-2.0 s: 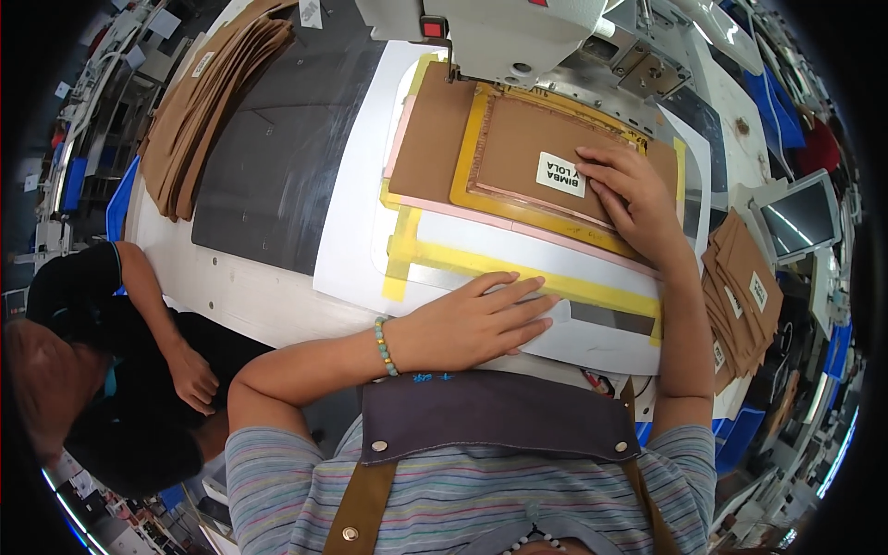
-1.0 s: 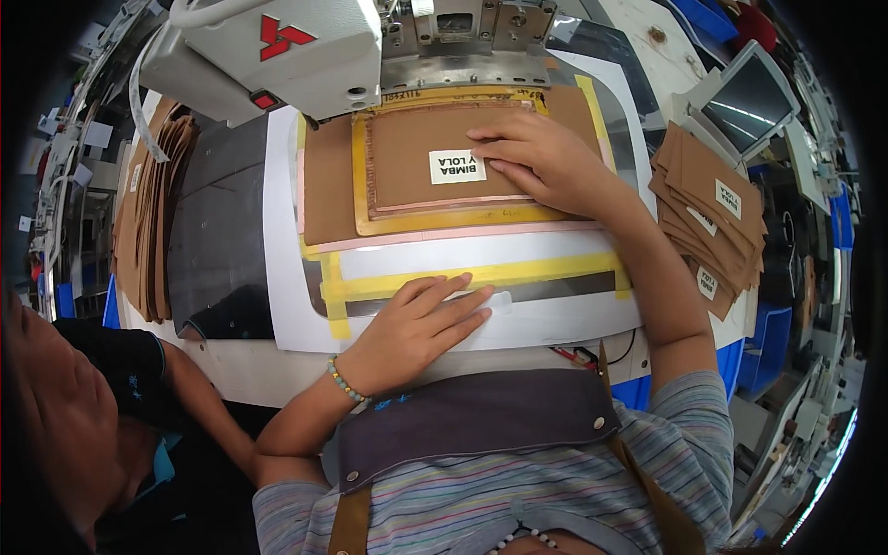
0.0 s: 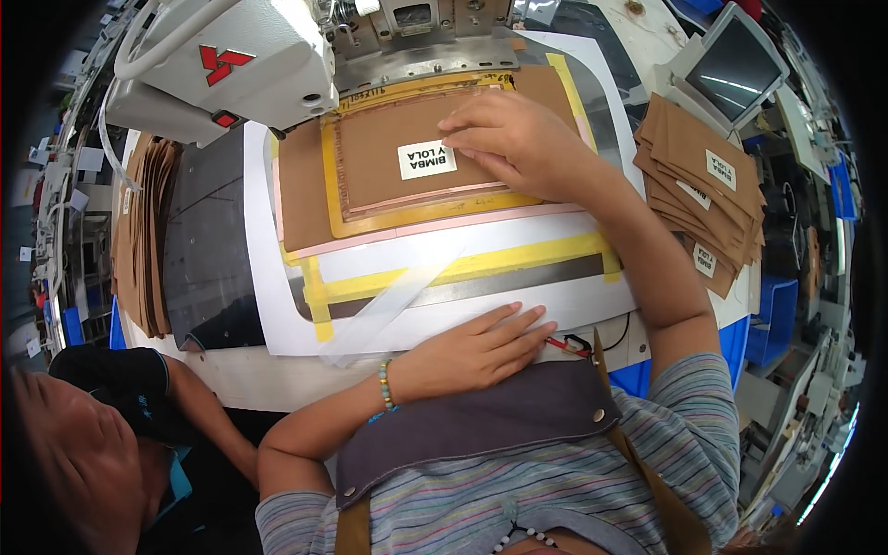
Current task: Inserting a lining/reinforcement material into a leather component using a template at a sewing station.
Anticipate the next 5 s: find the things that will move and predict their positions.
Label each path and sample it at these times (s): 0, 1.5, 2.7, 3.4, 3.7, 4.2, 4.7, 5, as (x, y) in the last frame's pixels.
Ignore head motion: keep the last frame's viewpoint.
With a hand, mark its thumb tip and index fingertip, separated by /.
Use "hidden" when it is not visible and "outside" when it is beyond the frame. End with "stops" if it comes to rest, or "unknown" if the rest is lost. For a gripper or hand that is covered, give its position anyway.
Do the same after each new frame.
left hand: (505, 359)/(535, 340) (517, 351)/(551, 327) (518, 351)/(552, 326) (516, 344)/(548, 318) (515, 346)/(541, 327) (377, 374)/(369, 377) (371, 370)/(356, 381) (373, 365)/(357, 378)
right hand: (469, 151)/(453, 140) (474, 303)/(475, 284) (470, 301)/(474, 282) (467, 298)/(473, 279) (463, 295)/(470, 276) (476, 322)/(474, 301) (469, 313)/(464, 301) (463, 314)/(460, 304)

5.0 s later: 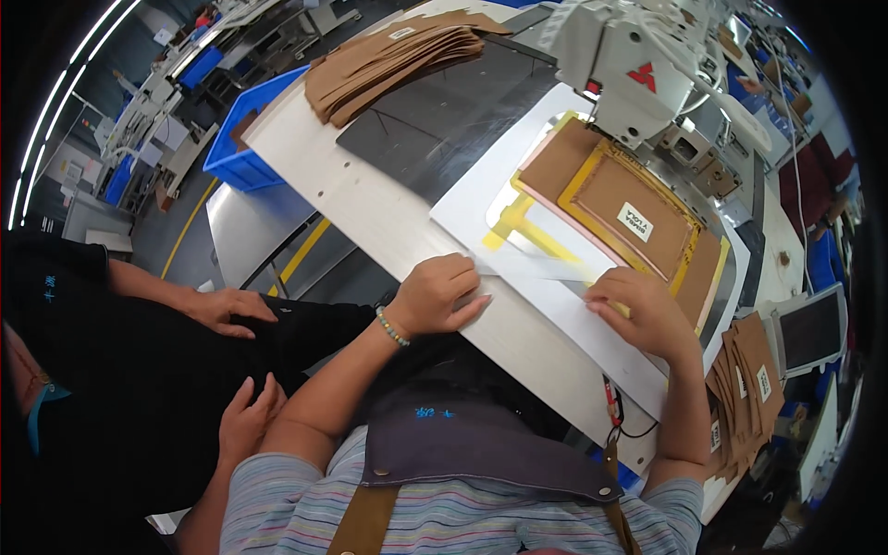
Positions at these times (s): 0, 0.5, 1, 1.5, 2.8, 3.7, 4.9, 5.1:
brown labeled fabric panel with white lining: hidden hidden hidden (227, 479) (227, 479) (144, 434) (99, 370) (99, 369)
translucent plastic strip: (531, 269) (552, 255) hidden hidden hidden hidden hidden hidden
left hand: (480, 300)/(462, 296) (479, 283)/(458, 280) (406, 158)/(406, 161) (238, 144)/(239, 150) (183, 444)/(185, 444) (145, 443)/(147, 451) (102, 388)/(101, 393) (102, 389)/(100, 392)
right hand: (593, 314)/(594, 308) (654, 255)/(658, 245) (505, 200)/(504, 192) (296, 178)/(299, 181) (202, 216)/(196, 210) (164, 255)/(169, 257) (102, 387)/(108, 387) (105, 384)/(110, 383)

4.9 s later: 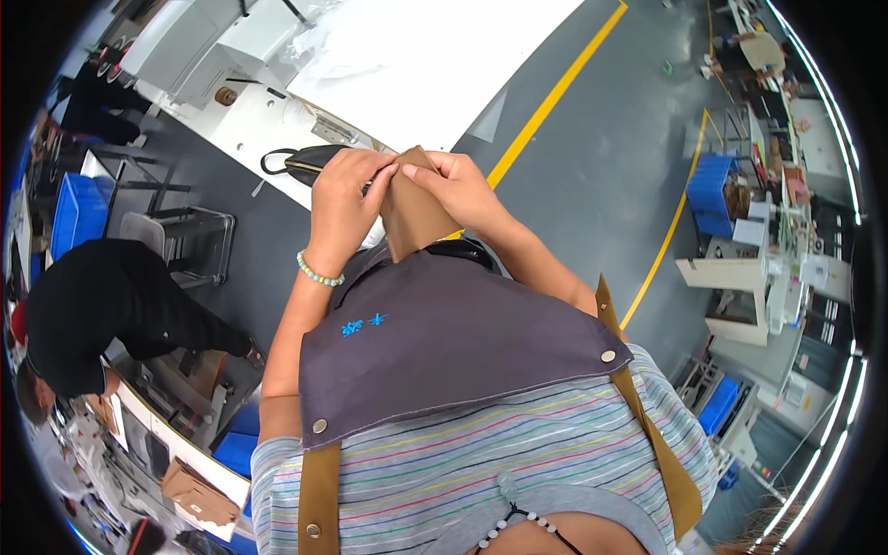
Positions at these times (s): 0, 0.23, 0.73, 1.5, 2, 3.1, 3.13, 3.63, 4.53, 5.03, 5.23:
brown labeled fabric panel with white lining: (415, 211) (417, 213) (437, 206) (416, 226) (421, 222) (411, 245) (415, 241) (427, 232) (442, 236) stops
left hand: (390, 171)/(393, 155) (387, 169)/(388, 160) (388, 184)/(388, 183) (383, 207)/(375, 202) (392, 212)/(383, 204) (376, 232)/(376, 223) (372, 232)/(375, 224) (396, 222)/(388, 216) (398, 225)/(384, 250) (411, 223)/(401, 230) (418, 221)/(406, 227)
right hand: (407, 169)/(397, 175) (400, 181)/(399, 186) (411, 190)/(397, 201) (392, 197)/(384, 193) (405, 195)/(391, 193) (392, 220)/(387, 213) (391, 222)/(386, 216) (401, 214)/(396, 213) (399, 214)/(393, 202) (398, 204)/(404, 205) (408, 168)/(412, 183)

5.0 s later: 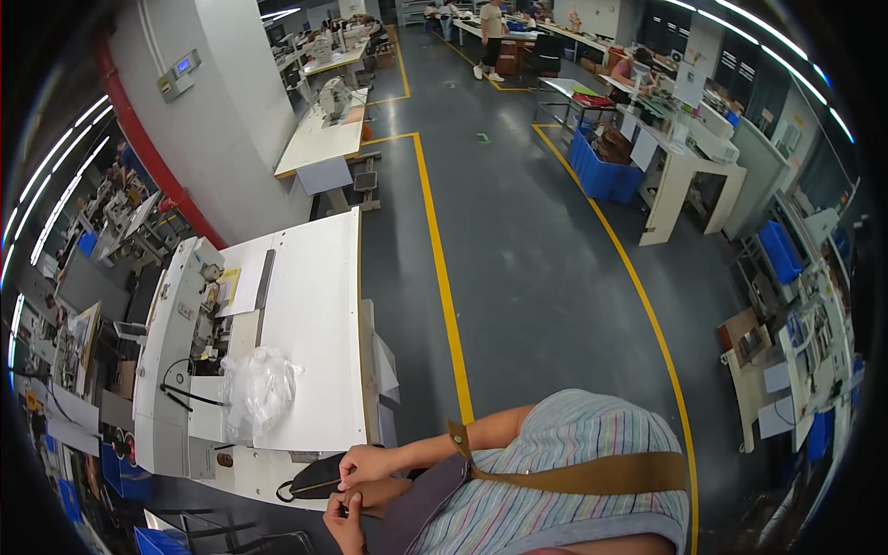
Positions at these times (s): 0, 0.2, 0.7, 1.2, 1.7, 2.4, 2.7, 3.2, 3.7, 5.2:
brown labeled fabric panel with white lining: (380, 494) (378, 490) (370, 487) (357, 487) (362, 492) (351, 498) (347, 487) (347, 484) (346, 486) (354, 481)
left hand: (356, 494)/(357, 500) (358, 491)/(357, 497) (348, 482)/(349, 491) (335, 483)/(341, 494) (339, 486)/(345, 495) (325, 491)/(332, 491) (334, 516)/(338, 515) (338, 527)/(336, 519) (333, 513)/(330, 505) (345, 501)/(338, 500)
right hand: (343, 488)/(350, 484) (331, 465)/(345, 469) (339, 476)/(343, 473) (324, 444)/(340, 454) (334, 466)/(338, 466) (332, 466)/(335, 472) (331, 448)/(335, 458) (333, 439)/(336, 448) (340, 436)/(337, 428) (347, 470)/(347, 471)

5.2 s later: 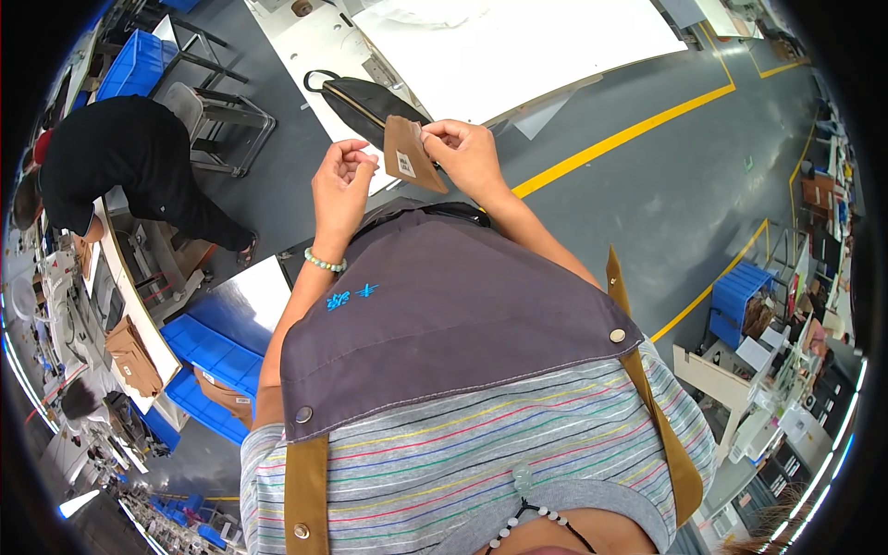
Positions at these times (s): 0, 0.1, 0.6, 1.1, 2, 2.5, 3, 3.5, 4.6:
brown labeled fabric panel with white lining: (409, 153) (410, 157) (389, 151) (382, 167) (391, 146) (381, 159) (389, 165) (386, 148) (385, 185)
left hand: (373, 158)/(366, 147) (376, 150)/(367, 145) (351, 151)/(351, 155) (360, 161)/(362, 170) (332, 168)/(335, 176) (380, 166)/(357, 131) (386, 154)/(384, 150) (343, 151)/(342, 160) (366, 135)/(365, 137)
right hand: (422, 137)/(419, 137) (419, 139)/(416, 138) (425, 139)/(424, 141) (402, 136)/(404, 124) (427, 126)/(417, 123) (399, 154)/(403, 157) (395, 161)/(398, 156) (429, 121)/(415, 122) (373, 176)/(368, 129)

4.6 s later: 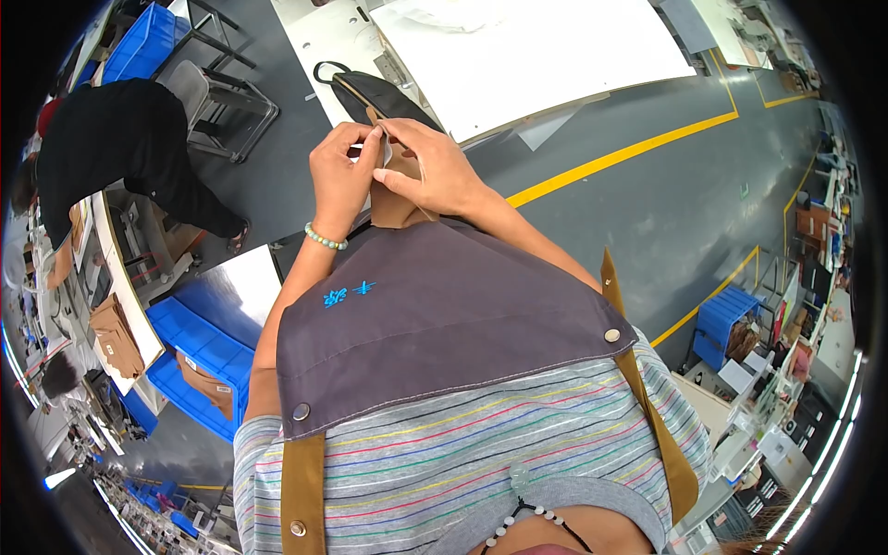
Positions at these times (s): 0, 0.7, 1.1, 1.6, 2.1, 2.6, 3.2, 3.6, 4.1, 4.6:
brown labeled fabric panel with white lining: (390, 183) (388, 128) (399, 138) (397, 142) (408, 115) (412, 115) (387, 130) (391, 145) (386, 144) (376, 134)
left hand: (375, 132)/(374, 134) (336, 134)/(350, 137) (390, 142)/(392, 139) (365, 135)/(375, 127) (443, 215)/(458, 187) (413, 167)/(416, 138) (359, 137)/(374, 126) (355, 140)/(373, 131) (342, 144)/(362, 132) (345, 139)/(372, 125)
right hand: (380, 173)/(379, 126) (437, 100)/(424, 110) (427, 103)/(420, 114) (437, 95)/(428, 104) (438, 97)/(417, 96) (444, 91)/(424, 87) (422, 101)/(405, 102) (428, 105)/(413, 106) (431, 108)/(415, 111) (403, 128)/(362, 123)

